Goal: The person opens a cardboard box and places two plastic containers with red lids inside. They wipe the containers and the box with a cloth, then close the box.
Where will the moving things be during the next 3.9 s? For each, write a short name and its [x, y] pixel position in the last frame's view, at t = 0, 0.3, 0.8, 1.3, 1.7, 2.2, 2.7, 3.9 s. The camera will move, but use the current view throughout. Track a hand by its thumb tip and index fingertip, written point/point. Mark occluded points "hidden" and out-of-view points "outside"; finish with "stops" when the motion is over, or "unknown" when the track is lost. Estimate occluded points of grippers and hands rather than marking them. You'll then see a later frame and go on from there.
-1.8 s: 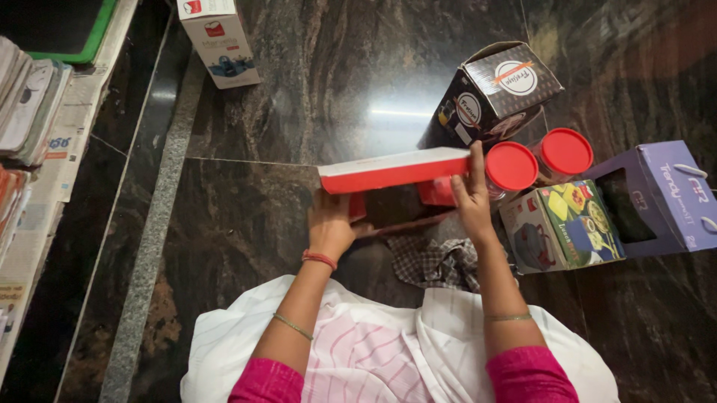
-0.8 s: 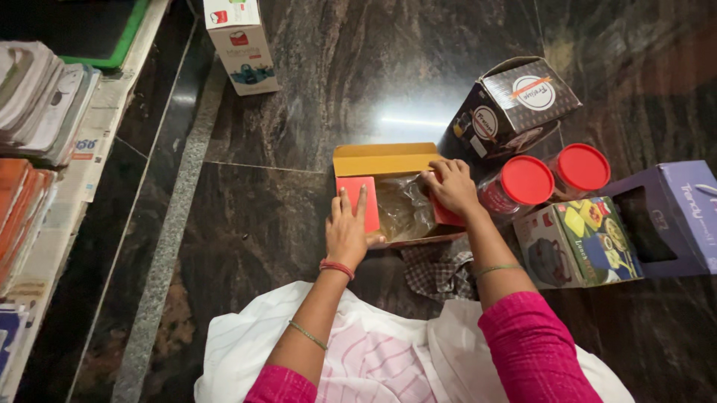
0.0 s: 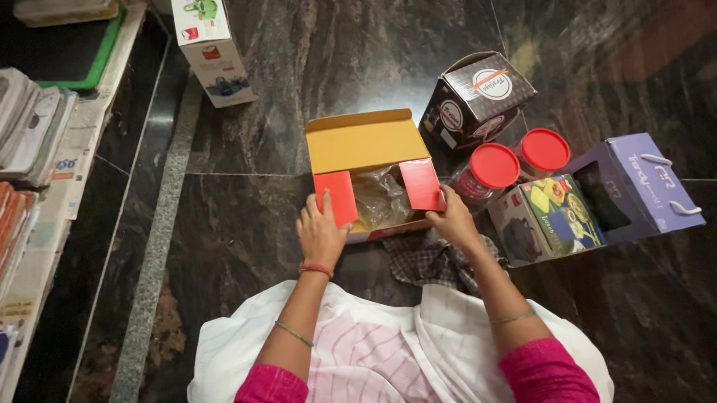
clear plastic container with red lid: [486, 175] [486, 175] [486, 175] [486, 175] [486, 175] [486, 175] [489, 174] [354, 205]
left hand: [350, 226]/[325, 191] [336, 208]/[323, 185] [295, 212]/[281, 193] [321, 218]/[305, 198] [321, 216]/[309, 197] [380, 232]/[369, 202] [380, 232]/[372, 205] [366, 219]/[314, 184]
right hand: [427, 213]/[442, 183] [431, 207]/[441, 184] [453, 197]/[464, 183] [415, 210]/[429, 186] [415, 208]/[436, 184] [448, 187]/[458, 173] [477, 194]/[478, 187] [423, 226]/[423, 212]

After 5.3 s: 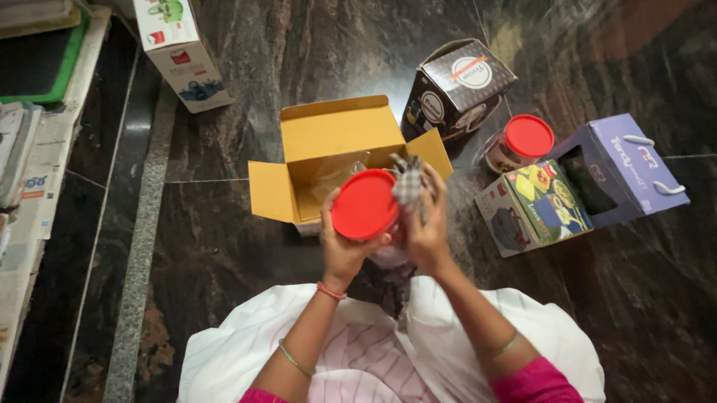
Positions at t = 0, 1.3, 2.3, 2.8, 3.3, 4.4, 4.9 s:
clear plastic container with red lid: [373, 216] [377, 213] [356, 197] [411, 225] [388, 207] [368, 223] [359, 212]
checkered cloth: [408, 213] [404, 246] [385, 229] [409, 284] [409, 258] [391, 266] [390, 258]
left hand: [388, 238]/[341, 191] [337, 210]/[317, 187] [378, 228]/[318, 187] [403, 259]/[382, 192] [408, 223]/[363, 184] [384, 233]/[348, 204] [374, 228]/[334, 196]
right hand: [409, 206]/[407, 185] [427, 196]/[413, 181] [361, 256]/[375, 203] [458, 184]/[426, 188] [433, 181]/[418, 166] [407, 198]/[395, 186] [400, 200]/[390, 189]

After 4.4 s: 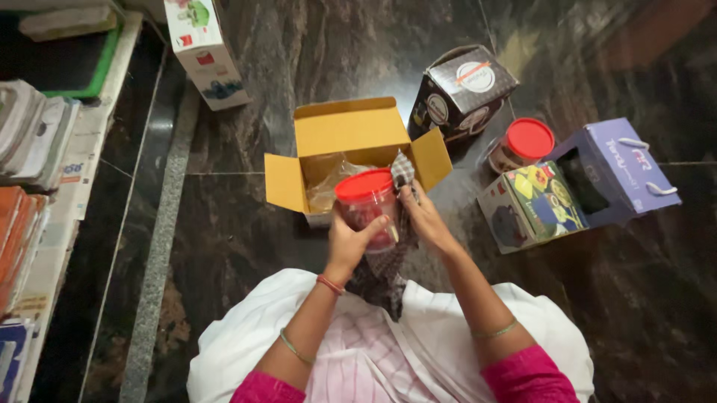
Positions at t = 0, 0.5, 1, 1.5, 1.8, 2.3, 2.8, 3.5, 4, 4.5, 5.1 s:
clear plastic container with red lid: [369, 209] [360, 200] [360, 198] [373, 205] [383, 208] [356, 197] [378, 217] [373, 208] [367, 199] [356, 198] [357, 185]
checkered cloth: [389, 252] [389, 245] [391, 237] [407, 214] [406, 248] [379, 220] [415, 202] [411, 191] [408, 190] [401, 202] [388, 200]
left hand: [383, 219]/[351, 193] [374, 215]/[339, 184] [366, 215]/[345, 191] [374, 240]/[351, 190] [372, 234]/[353, 185] [364, 215]/[342, 187] [359, 241]/[357, 205] [371, 235]/[354, 186] [373, 233]/[344, 186] [328, 214]/[340, 186] [352, 214]/[337, 178]
right hand: [406, 188]/[397, 178] [400, 190]/[391, 181] [401, 187]/[401, 174] [411, 192]/[411, 171] [429, 184]/[416, 167] [374, 224]/[381, 189] [426, 193]/[412, 174] [413, 202]/[413, 173] [399, 210]/[406, 171] [402, 219]/[409, 188] [387, 217]/[391, 186]

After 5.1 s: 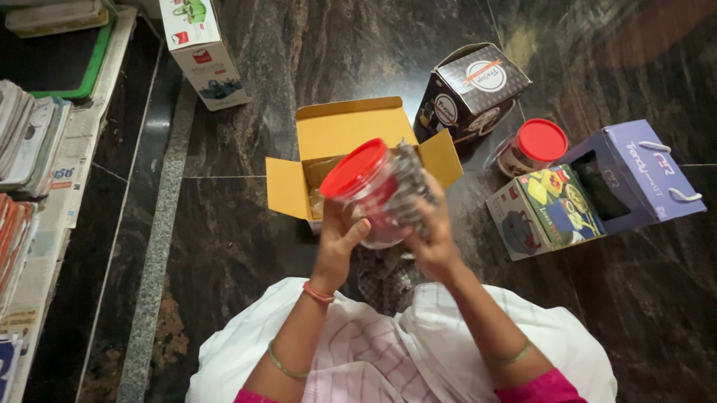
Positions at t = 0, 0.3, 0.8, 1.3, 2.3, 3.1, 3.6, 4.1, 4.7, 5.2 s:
clear plastic container with red lid: [369, 194] [354, 200] [397, 225] [374, 201] [359, 199] [357, 199] [397, 222] [357, 202] [395, 231] [340, 200]
checkered cloth: [403, 210] [377, 219] [435, 212] [404, 223] [389, 217] [387, 218] [434, 190] [389, 201] [436, 229] [374, 219]
left hand: [364, 225]/[348, 187] [353, 215]/[336, 191] [389, 264]/[374, 200] [393, 237]/[357, 187] [363, 222]/[345, 193] [358, 218]/[337, 185] [398, 263]/[374, 199] [375, 226]/[342, 196] [387, 260]/[376, 212] [349, 222]/[324, 196]
right hand: [402, 229]/[406, 196] [365, 263]/[368, 222] [444, 193]/[424, 184] [402, 221]/[424, 178] [389, 235]/[391, 208] [390, 241]/[390, 210] [446, 198]/[428, 192] [382, 240]/[392, 199] [440, 200]/[429, 182] [370, 256]/[378, 231]

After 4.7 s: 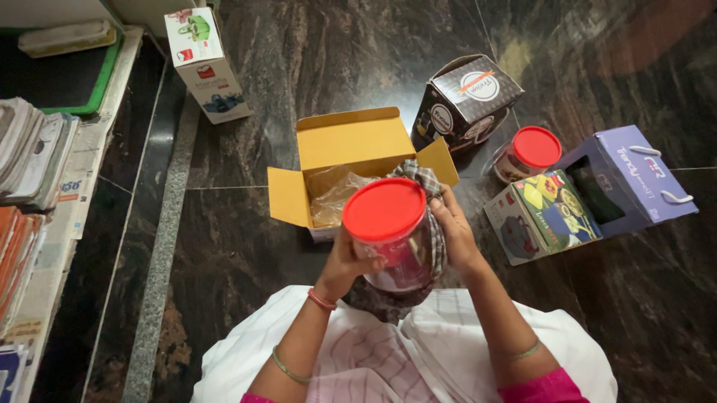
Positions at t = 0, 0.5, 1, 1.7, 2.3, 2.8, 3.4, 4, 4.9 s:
clear plastic container with red lid: [391, 232] [337, 202] [376, 215] [375, 213] [348, 195] [358, 204] [382, 218] [369, 211] [372, 216]
checkered cloth: [431, 229] [371, 221] [422, 195] [424, 202] [389, 246] [374, 223] [445, 211] [386, 241] [397, 209]
left hand: [383, 261]/[372, 213] [346, 223]/[322, 198] [349, 236]/[351, 200] [393, 262]/[339, 203] [375, 236]/[319, 197] [382, 248]/[333, 186] [390, 251]/[365, 190] [386, 250]/[360, 194] [385, 249]/[373, 198]
right hand: [435, 201]/[424, 184] [367, 257]/[374, 232] [447, 202]/[414, 194] [448, 200]/[420, 188] [413, 205]/[400, 205] [367, 250]/[386, 206] [462, 186]/[455, 178] [408, 245]/[380, 227] [398, 222]/[402, 193]

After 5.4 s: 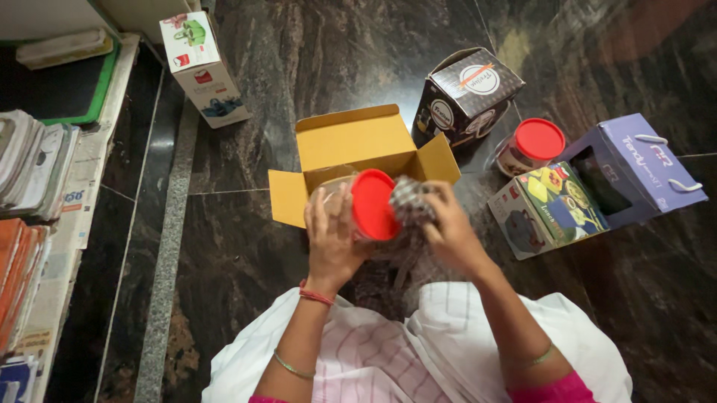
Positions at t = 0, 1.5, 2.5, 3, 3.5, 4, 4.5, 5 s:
clear plastic container with red lid: [361, 208] [399, 239] [398, 235] [377, 214] [391, 224] [384, 212] [389, 230] [303, 197]
checkered cloth: [408, 228] [439, 227] [441, 233] [415, 205] [433, 219] [424, 208] [434, 234] [401, 265]
left hand: [376, 234]/[349, 193] [399, 286]/[368, 203] [382, 275]/[368, 214] [384, 244]/[352, 198] [380, 261]/[356, 207] [385, 250]/[350, 196] [377, 267]/[361, 207] [313, 217]/[276, 201]
right hand: [425, 225]/[416, 199] [441, 203]/[425, 203] [441, 202]/[419, 202] [413, 227]/[418, 188] [440, 201]/[419, 196] [428, 208]/[423, 193] [433, 198]/[421, 199] [430, 230]/[435, 210]

